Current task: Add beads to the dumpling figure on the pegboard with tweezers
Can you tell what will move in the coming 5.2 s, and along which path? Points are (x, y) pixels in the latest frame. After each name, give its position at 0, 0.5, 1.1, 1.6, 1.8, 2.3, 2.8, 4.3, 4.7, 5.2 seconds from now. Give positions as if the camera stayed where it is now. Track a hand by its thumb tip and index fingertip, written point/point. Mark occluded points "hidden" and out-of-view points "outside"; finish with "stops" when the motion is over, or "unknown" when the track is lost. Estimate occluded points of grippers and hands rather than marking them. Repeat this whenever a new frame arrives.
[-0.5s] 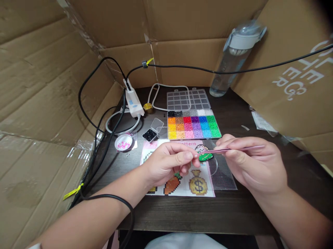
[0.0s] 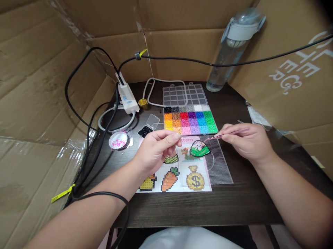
pink tweezers: (225, 135) (220, 134) (222, 135) (179, 141) (177, 140) (178, 140) (178, 140) (180, 139) (214, 144) (219, 142)
left hand: (182, 135)/(178, 144) (162, 119)/(161, 135) (153, 122)/(151, 145) (148, 121)/(147, 144) (148, 120)/(148, 144) (151, 121)/(148, 145) (151, 120)/(148, 145) (150, 121)/(147, 145) (150, 121)/(148, 143) (152, 118)/(147, 140)
right hand: (221, 138)/(221, 135) (216, 136)/(216, 132) (213, 137)/(214, 132) (183, 146)/(173, 149) (182, 148)/(174, 150) (182, 147)/(175, 150) (181, 148)/(174, 150) (183, 144)/(175, 146) (216, 146)/(207, 145) (216, 144)/(211, 142)

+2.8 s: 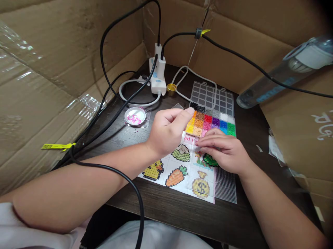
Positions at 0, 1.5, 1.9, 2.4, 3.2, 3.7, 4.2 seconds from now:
pink tweezers: (202, 139) (206, 139) (239, 157) stops
right hand: (201, 148)/(195, 147) (205, 145)/(199, 144) (237, 160)/(233, 156) stops

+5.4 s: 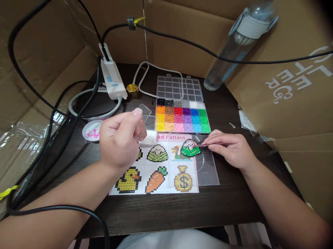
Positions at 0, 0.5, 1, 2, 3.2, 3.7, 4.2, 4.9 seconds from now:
pink tweezers: (211, 145) (211, 144) (211, 144) (211, 145) (239, 120) (245, 122) (234, 122) (235, 127)
left hand: (144, 109)/(134, 137) (143, 111)/(135, 138) (142, 109)/(134, 138) (144, 109)/(134, 138) (179, 175)/(161, 197) (207, 218)/(185, 225) (204, 218)/(177, 218) (135, 112)/(120, 139)
right hand: (208, 146)/(205, 145) (207, 147)/(203, 145) (207, 146)/(203, 145) (207, 146)/(204, 144) (246, 124)/(242, 119) (259, 118)/(245, 119) (244, 122)/(236, 118) (253, 118)/(236, 124)

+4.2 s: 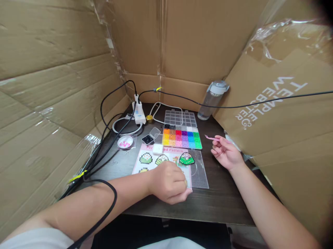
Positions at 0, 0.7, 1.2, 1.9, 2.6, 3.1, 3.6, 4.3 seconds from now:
pink tweezers: (215, 139) (217, 143) (217, 145) (216, 146) (217, 145) (211, 143) (200, 151) (200, 152)
left hand: (190, 191)/(175, 191) (156, 129)/(147, 142) (135, 132)/(130, 141) (127, 155)/(127, 158) (156, 149)/(155, 155) (179, 151)/(178, 155) (189, 154)/(184, 162) (190, 155)/(184, 164)
right hand: (219, 139)/(217, 137) (224, 136)/(218, 141) (220, 138)/(217, 142) (216, 139)/(214, 143) (220, 137)/(217, 142) (214, 141)/(211, 141) (202, 151)/(201, 148) (201, 152)/(201, 150)

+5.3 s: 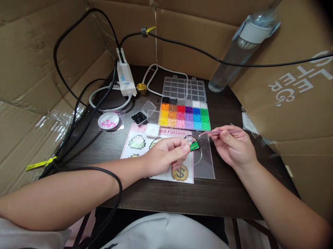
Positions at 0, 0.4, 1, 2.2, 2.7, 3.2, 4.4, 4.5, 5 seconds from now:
pink tweezers: (216, 131) (211, 133) (208, 134) (207, 135) (208, 135) (207, 124) (165, 126) stops
left hand: (191, 147)/(183, 158) (197, 180)/(188, 186) (197, 181)/(187, 185) (197, 180)/(186, 184) (198, 181)/(186, 185) (195, 180)/(183, 183) (195, 183)/(186, 186) stops
right hand: (220, 132)/(221, 129) (206, 133)/(205, 132) (199, 134)/(197, 136) (199, 136)/(196, 136) (200, 135)/(198, 134) (198, 124)/(198, 120) (159, 127)/(158, 127) stops

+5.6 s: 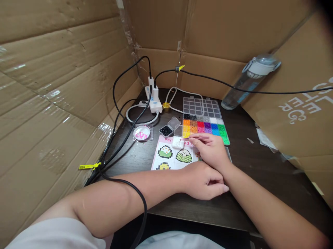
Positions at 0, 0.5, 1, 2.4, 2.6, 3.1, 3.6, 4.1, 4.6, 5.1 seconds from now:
pink tweezers: (195, 139) (195, 138) (194, 138) (244, 144) (233, 148) (232, 147) (231, 147) (237, 140) (198, 140) (195, 140)
left hand: (227, 192)/(217, 193) (227, 192)/(217, 193) (227, 192)/(217, 193) (228, 187)/(218, 192) (228, 187)/(217, 192) (228, 185)/(219, 190) (228, 185)/(218, 190) (228, 189)/(215, 191) (226, 197)/(213, 194) (228, 197)/(214, 194)
right hand: (189, 138)/(188, 138) (189, 138)/(189, 137) (189, 138)/(189, 137) (235, 141)/(236, 141) (229, 147)/(228, 147) (224, 147)/(222, 148) (223, 147)/(221, 147) (232, 140)/(231, 137) (193, 140)/(190, 140) (190, 142)/(188, 140)

